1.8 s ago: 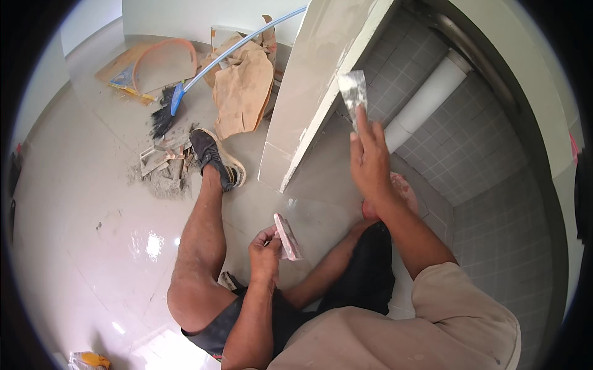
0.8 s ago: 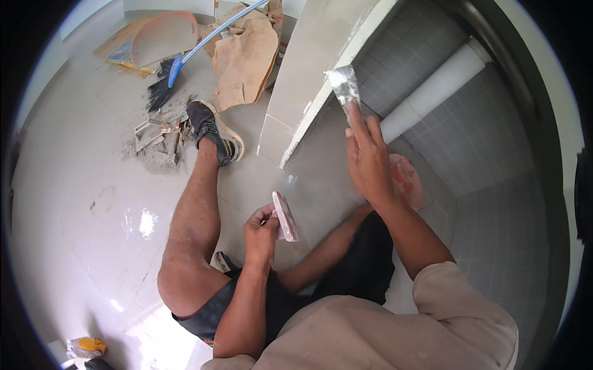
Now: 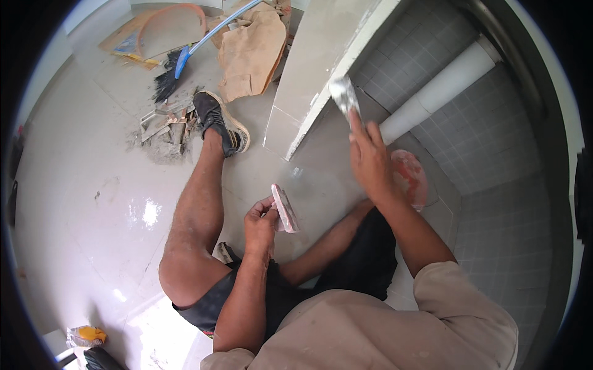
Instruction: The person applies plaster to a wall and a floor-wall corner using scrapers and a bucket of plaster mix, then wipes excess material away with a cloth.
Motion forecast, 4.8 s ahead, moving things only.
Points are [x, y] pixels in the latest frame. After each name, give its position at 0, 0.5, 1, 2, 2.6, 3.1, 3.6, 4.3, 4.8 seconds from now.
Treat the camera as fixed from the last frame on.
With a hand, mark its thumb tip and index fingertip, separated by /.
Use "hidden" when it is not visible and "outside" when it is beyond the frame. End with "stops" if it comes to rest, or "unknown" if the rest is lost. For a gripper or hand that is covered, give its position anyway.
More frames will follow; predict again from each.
metal putty knife: [346, 100] [345, 100] [375, 172] [370, 176] stops
pink rubber grout float: [284, 208] [281, 208] [287, 188] [274, 174] [285, 166] [279, 171] [283, 169] [284, 164] [288, 155]
left hand: [275, 206]/[277, 198] [273, 209]/[276, 200] [282, 192]/[283, 179] [271, 176]/[270, 165] [280, 169]/[280, 159] [277, 176]/[274, 165] [279, 175]/[278, 164] [282, 168]/[278, 158] [285, 159]/[281, 148]
right hand: [355, 139]/[354, 110] [352, 142]/[352, 112] [378, 198]/[383, 177] [371, 198]/[377, 180] stops

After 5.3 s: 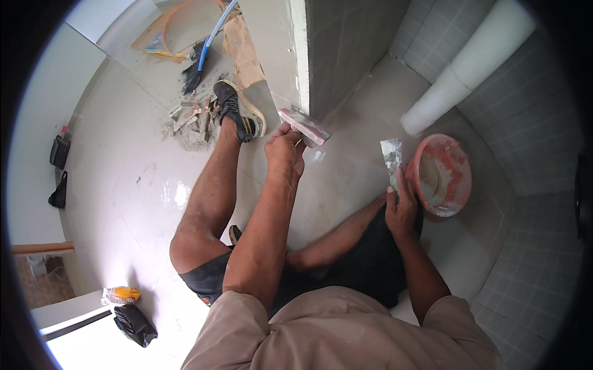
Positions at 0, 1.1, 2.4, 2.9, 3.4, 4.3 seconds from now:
metal putty knife: [392, 160] [394, 160] [393, 158] [403, 163] [344, 177] [439, 184]
pink rubber grout float: [305, 127] [292, 50] hidden [262, 143] [318, 181] [340, 205]
left hand: [298, 130]/[297, 119] [282, 55]/[284, 37] unknown
right hand: [392, 188]/[400, 167] [393, 189]/[402, 168] [391, 187]/[400, 167] [394, 193]/[402, 171] [361, 211]/[358, 183] [453, 195]/[451, 189]

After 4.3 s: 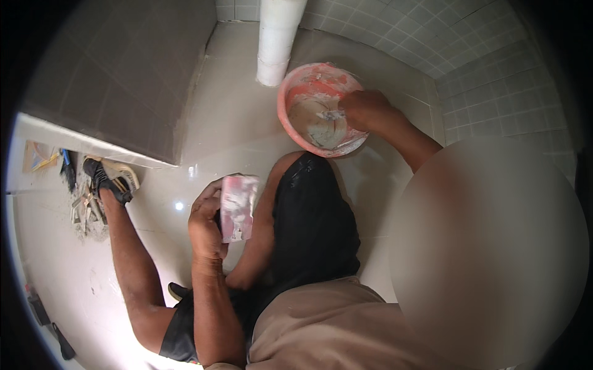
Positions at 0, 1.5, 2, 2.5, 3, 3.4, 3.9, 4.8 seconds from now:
metal putty knife: [334, 115] [315, 126] [325, 130] [327, 130] [243, 68] [214, 45] [211, 43] [208, 41]
pink rubber grout float: [238, 208] [278, 150] [281, 154] [285, 162] [227, 163] [232, 153] stops
left hand: [218, 198]/[232, 172] [283, 160]/[286, 129] [281, 161]/[287, 133] [282, 159]/[288, 131] [220, 161]/[228, 156] [222, 152]/[222, 148] [224, 155]/[222, 149] [227, 155]/[225, 146]
right hand: [354, 116]/[350, 111] [325, 113]/[321, 117] [335, 113]/[333, 117] [339, 118]/[337, 122] [272, 77]/[260, 65] [228, 36]/[226, 37] [218, 26]/[216, 26] [220, 30]/[219, 32]

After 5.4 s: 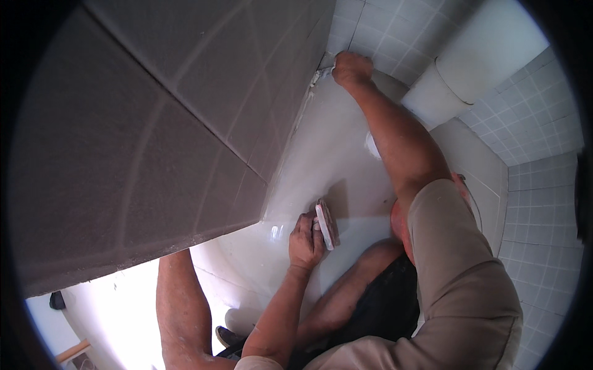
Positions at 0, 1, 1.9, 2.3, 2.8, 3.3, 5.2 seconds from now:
metal putty knife: [325, 72] [323, 71] [314, 77] [336, 81] [321, 85] [315, 97] [349, 197]
pink rubber grout float: [326, 224] [323, 223] [325, 223] [323, 224] [323, 224] [322, 224] [316, 207]
left hand: [317, 225]/[316, 212] [315, 224]/[314, 210] [316, 225]/[315, 212] [314, 224]/[313, 212] [314, 225]/[314, 214] [315, 223]/[314, 212] [308, 213]/[318, 200]
right hand: [343, 66]/[340, 67] [343, 68]/[343, 66] [330, 63]/[330, 63] [341, 99]/[345, 96] [332, 103]/[327, 88] [327, 117]/[320, 101] [373, 222]/[363, 203]

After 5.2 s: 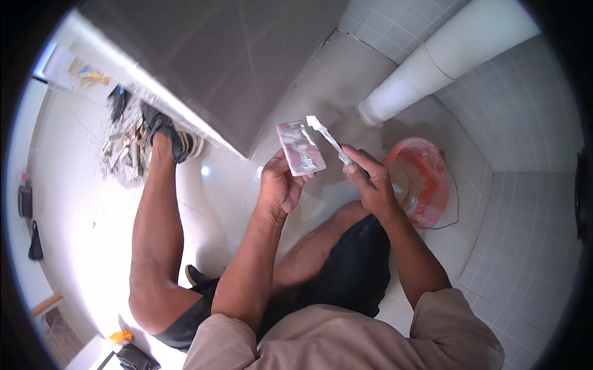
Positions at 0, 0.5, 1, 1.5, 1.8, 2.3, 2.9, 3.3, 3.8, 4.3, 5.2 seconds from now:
metal putty knife: [331, 141] [351, 173] [321, 188] [334, 74] [324, 61] [321, 63] [316, 64] [296, 77] [324, 61] [322, 57] [307, 81]
pink rubber grout float: [300, 148] [289, 160] [291, 170] [287, 196] [288, 199] [285, 200] [284, 200] [277, 200] [294, 199] [284, 200] [285, 197]
left hand: [292, 151]/[303, 142] [280, 161]/[288, 150] [280, 171]/[291, 166] [276, 194]/[283, 189] [276, 196]/[283, 191] [275, 197]/[282, 192] [275, 196]/[281, 191] [269, 197]/[276, 192] [280, 194]/[287, 190] stops
right hand: [350, 168]/[343, 149] [376, 198]/[370, 180] [350, 205]/[340, 191] [333, 88]/[332, 82] [316, 74]/[320, 67] [321, 74]/[322, 68] [318, 69]/[315, 71] [300, 85]/[297, 84] [315, 69]/[313, 67] [327, 64]/[325, 63] [306, 88]/[306, 84]

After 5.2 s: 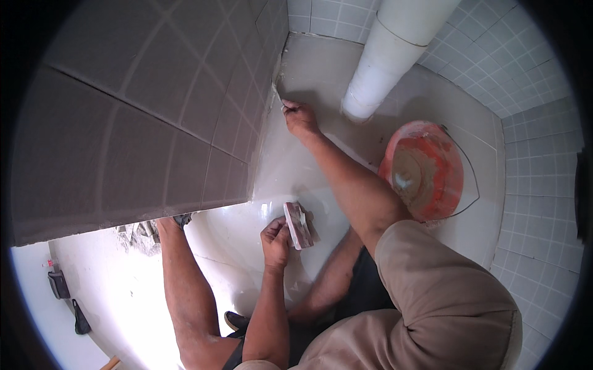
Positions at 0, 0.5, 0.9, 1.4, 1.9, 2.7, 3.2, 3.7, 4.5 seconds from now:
metal putty knife: [280, 98] [291, 87] [284, 61] [283, 62] [278, 86] [435, 172] [406, 190] [409, 186] [419, 195]
pink rubber grout float: [297, 225] [298, 225] [298, 229] [295, 229] [297, 225] [304, 209] [375, 191] [377, 190] [381, 191]
left hand: [287, 225]/[293, 218] [288, 225]/[293, 217] [288, 228]/[293, 220] [285, 228]/[291, 221] [287, 224]/[292, 218] [294, 214]/[303, 197] [365, 185]/[374, 174] [365, 181]/[375, 172] [369, 185]/[380, 176]
right hand: [282, 106]/[281, 101] [295, 99]/[292, 92] [286, 71]/[284, 66] [288, 70]/[285, 67] [276, 96]/[275, 96] [455, 182]/[449, 170] [418, 188]/[414, 186] [423, 182]/[417, 182] [433, 181]/[425, 179]

